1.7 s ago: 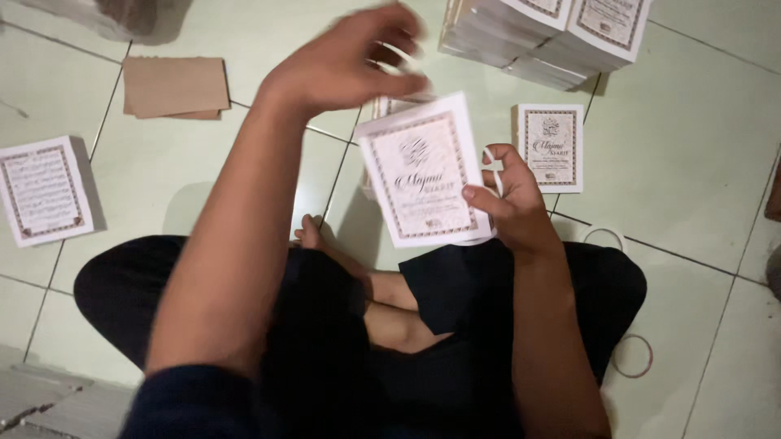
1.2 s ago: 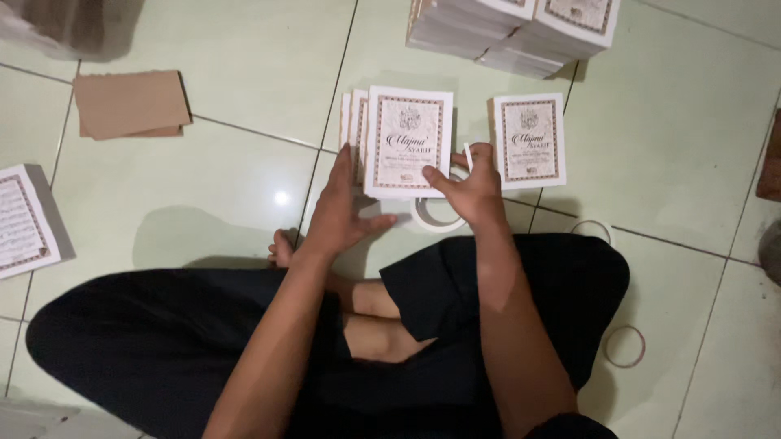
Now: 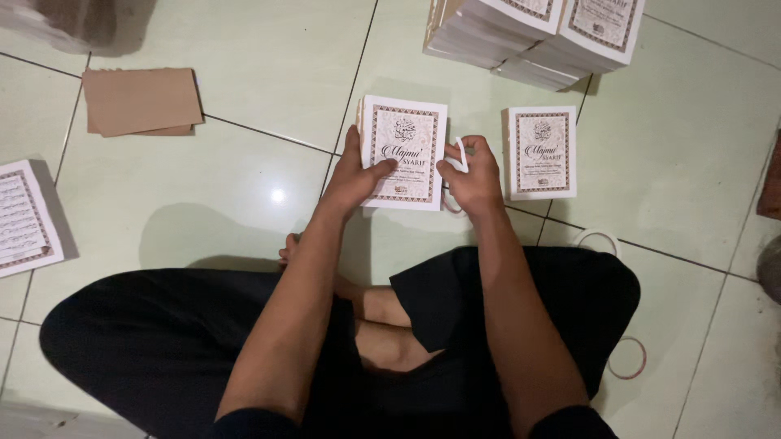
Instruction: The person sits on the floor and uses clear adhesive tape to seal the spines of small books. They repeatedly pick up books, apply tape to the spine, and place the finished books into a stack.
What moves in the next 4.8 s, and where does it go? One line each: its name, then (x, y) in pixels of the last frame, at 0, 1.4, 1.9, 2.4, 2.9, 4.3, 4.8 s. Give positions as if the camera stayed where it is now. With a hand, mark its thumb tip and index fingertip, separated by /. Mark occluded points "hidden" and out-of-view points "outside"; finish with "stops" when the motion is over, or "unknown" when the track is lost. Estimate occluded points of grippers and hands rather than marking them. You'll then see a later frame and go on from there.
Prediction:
roll of white tape: (456, 180) (399, 185) (179, 192) (147, 184) hidden (212, 180) (214, 183)
small white Majmu Syarif book with Arabic text on the back: (21, 217) (21, 217) (12, 211) (17, 191) (63, 220) (198, 217) (198, 224)
left hand: (407, 160)/(362, 124) outside (21, 229)/outside (19, 226)/(18, 216) outside outside unknown
right hand: (442, 162)/(457, 147) (385, 137)/(388, 124) (126, 175)/(150, 159) (99, 161)/(124, 160) (91, 189)/(102, 186) (197, 204)/(206, 174) (197, 206)/(209, 174)

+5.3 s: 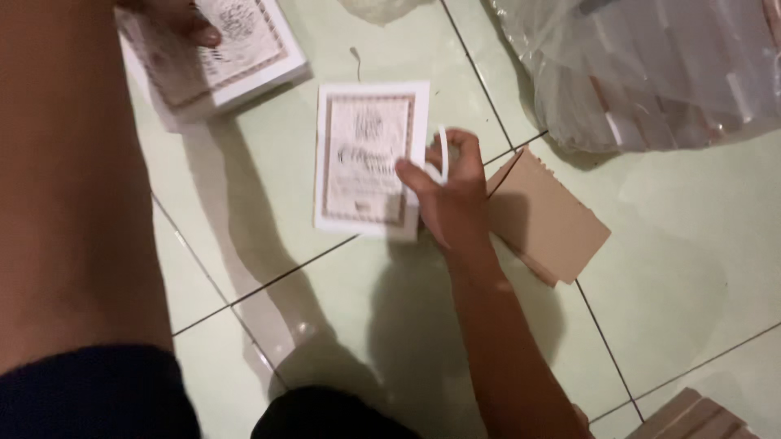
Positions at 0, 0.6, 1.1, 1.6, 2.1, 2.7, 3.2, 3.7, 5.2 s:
roll of white tape: (441, 162) (472, 262) (587, 385) outside (546, 422) outside outside outside (535, 391)
small white Majmu Syarif book with Arabic text on the back: (370, 159) (430, 225) (540, 354) outside (502, 386) (501, 402) (498, 406) (498, 406) (480, 419)
small bunch of white Majmu Syarif books: (214, 51) (332, 182) (449, 332) outside (446, 386) (448, 396) (448, 396) (448, 396) (466, 416)
small white Majmu Syarif book: hidden hidden hidden (202, 275) (202, 275) (202, 275) (202, 275) (220, 321) (481, 425)
left hand: (263, 65)/(201, 48) (333, 173)/(285, 150) (443, 319)/(386, 277) (469, 417)/(424, 363) (489, 412)/(410, 329) (482, 415)/(417, 331) (457, 402)/(409, 324) (211, 307)/(234, 261) (489, 420)/(445, 364)
right hand: (399, 167)/(437, 140) (450, 237)/(490, 212) (560, 366)/(603, 335) outside (529, 388)/(567, 353) (605, 418)/(615, 394) (563, 414)/(585, 385) (590, 422)/(601, 397) (502, 407)/(529, 368)

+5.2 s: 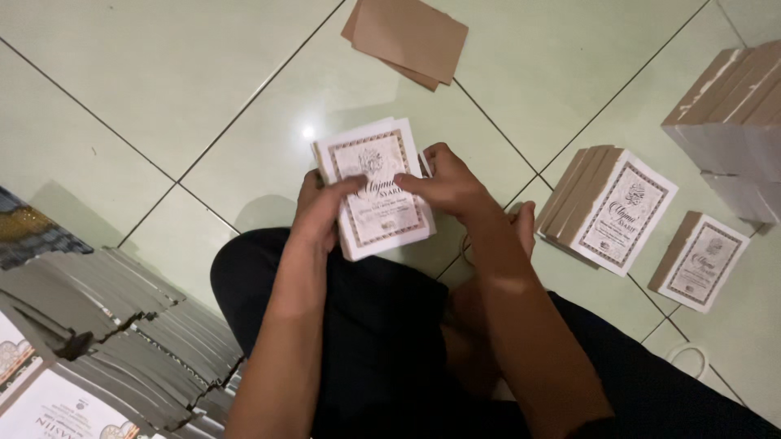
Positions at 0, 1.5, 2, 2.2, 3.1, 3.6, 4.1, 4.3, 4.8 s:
roll of white tape: (426, 168) hidden hidden (525, 178) (726, 302) (680, 285) (687, 274) (654, 286) hidden
small white Majmu Syarif book with Arabic text on the back: (388, 201) (421, 183) (428, 192) (465, 207) hidden hidden hidden hidden hidden
small bunch of white Majmu Syarif books: (384, 212) (420, 207) (425, 216) (459, 231) hidden hidden hidden hidden hidden
small white Majmu Syarif book: (372, 183) (424, 162) (428, 170) (462, 180) (696, 236) (653, 226) (650, 225) (637, 216) (652, 230)
stack of white books with brown spines: (576, 200) (576, 200) (576, 200) (576, 200) (576, 200) (576, 200) (576, 200) (576, 200) (597, 220)
left hand: (379, 180)/(350, 171) (386, 240)/(384, 158) (389, 243)/(391, 173) (412, 277)/(413, 205) (724, 290)/(681, 234) (727, 273)/(649, 208) (712, 255)/(630, 195) (640, 193)/(594, 179) (694, 200)/(633, 200)
right hand: (397, 180)/(424, 162) (441, 238)/(473, 161) (449, 247)/(479, 167) (477, 265)/(528, 176) (742, 267)/(748, 234) (686, 240)/(695, 222) (702, 234)/(702, 223) (710, 250)/(675, 243) (664, 238)/(636, 226)

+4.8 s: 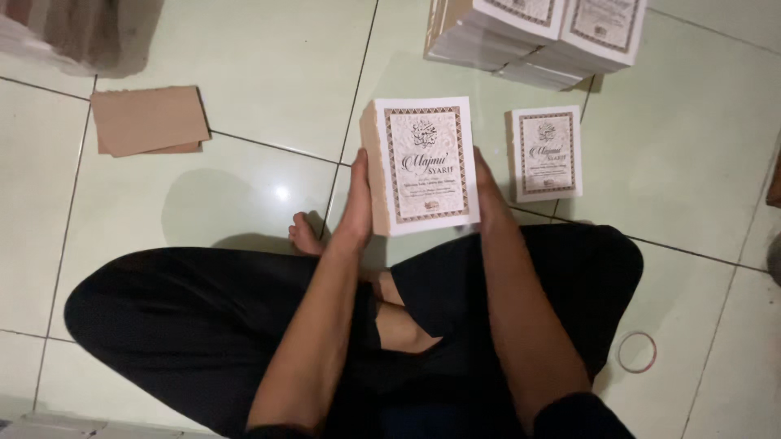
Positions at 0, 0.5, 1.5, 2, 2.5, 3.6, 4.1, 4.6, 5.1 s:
roll of white tape: hidden hidden (451, 343) (413, 328) (393, 309) (396, 302) (395, 298) (391, 288) (393, 282)
small white Majmu Syarif book: (426, 165) (437, 180) stops
stack of white books with brown spines: (375, 183) (384, 207) stops
left hand: (364, 143)/(378, 153) (353, 157)/(353, 164) (429, 307)/(436, 304) (379, 131)/(395, 140) (375, 107)/(385, 108) (375, 102)/(376, 80) (376, 110)/(378, 92) (368, 114)/(386, 118) (380, 118)/(390, 109)
right hand: (472, 157)/(458, 156) (473, 158)/(480, 144) (437, 314)/(425, 295) (432, 291)/(422, 291) (414, 273)/(401, 275) (409, 270)/(402, 274) (406, 267)/(400, 272) (407, 252)/(392, 264) (403, 250)/(393, 248)

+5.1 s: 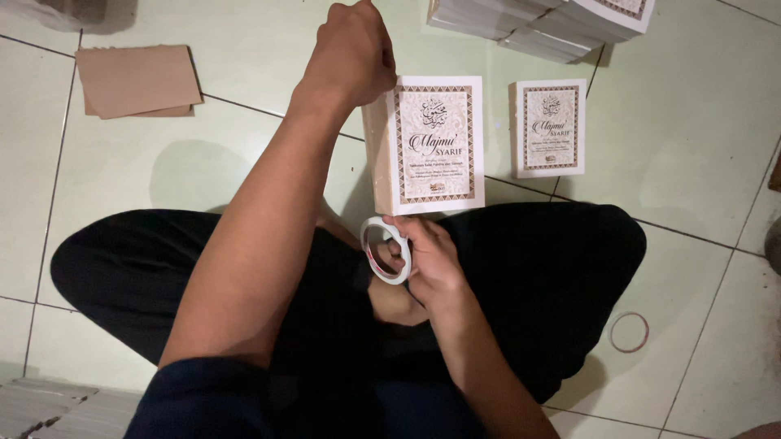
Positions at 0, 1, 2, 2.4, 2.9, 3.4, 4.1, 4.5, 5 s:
roll of white tape: (386, 250) (459, 249) (453, 243) (451, 245) (451, 241) (445, 240) (390, 248) (389, 267) (382, 269)
small white Majmu Syarif book: (437, 144) (437, 144) (437, 144) (429, 148) (347, 132) (287, 118) stops
left hand: (375, 76)/(386, 67) (411, 205)/(374, 162) (398, 119)/(393, 145) (388, 124)/(380, 151) (298, 98)/(288, 83) (259, 86)/(251, 91) (387, 218)/(394, 220) (379, 99)/(381, 87) (367, 76)/(379, 80)
right hand: (396, 218)/(386, 217) (506, 255)/(500, 238) (516, 234)/(498, 235) (515, 235)/(498, 235) (516, 234)/(499, 232) (503, 227)/(488, 228) (394, 233)/(393, 225) (398, 234)/(393, 230) (390, 233)/(384, 233)

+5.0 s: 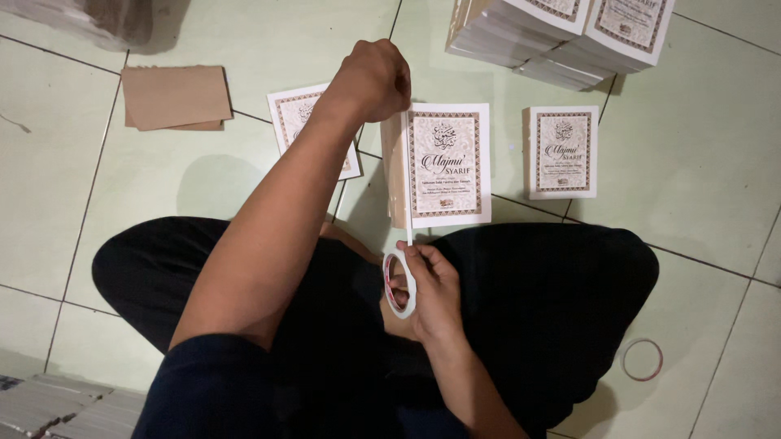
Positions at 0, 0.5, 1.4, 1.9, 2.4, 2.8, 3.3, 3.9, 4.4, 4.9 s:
small white Majmu Syarif book with Arabic text on the back: (447, 165) (447, 165) (447, 165) (447, 165) (447, 165) (447, 165) (447, 165) (449, 168) (333, 124) (310, 130)
left hand: (394, 99)/(405, 102) (394, 103)/(403, 97) (396, 99)/(407, 102) (406, 127)/(407, 77) (418, 185)/(395, 134) (418, 181)/(398, 145) (434, 201)/(396, 154) (414, 181)/(388, 164) (296, 135)/(298, 127) (288, 145)/(257, 136)
right hand: (409, 247)/(402, 247) (410, 246)/(404, 247) (413, 232)/(405, 244) (410, 231)/(407, 241) (405, 230)/(410, 234) (398, 237)/(407, 242) (425, 242)/(423, 256) (444, 236)/(434, 254) (436, 243)/(433, 257) (432, 251)/(425, 255)

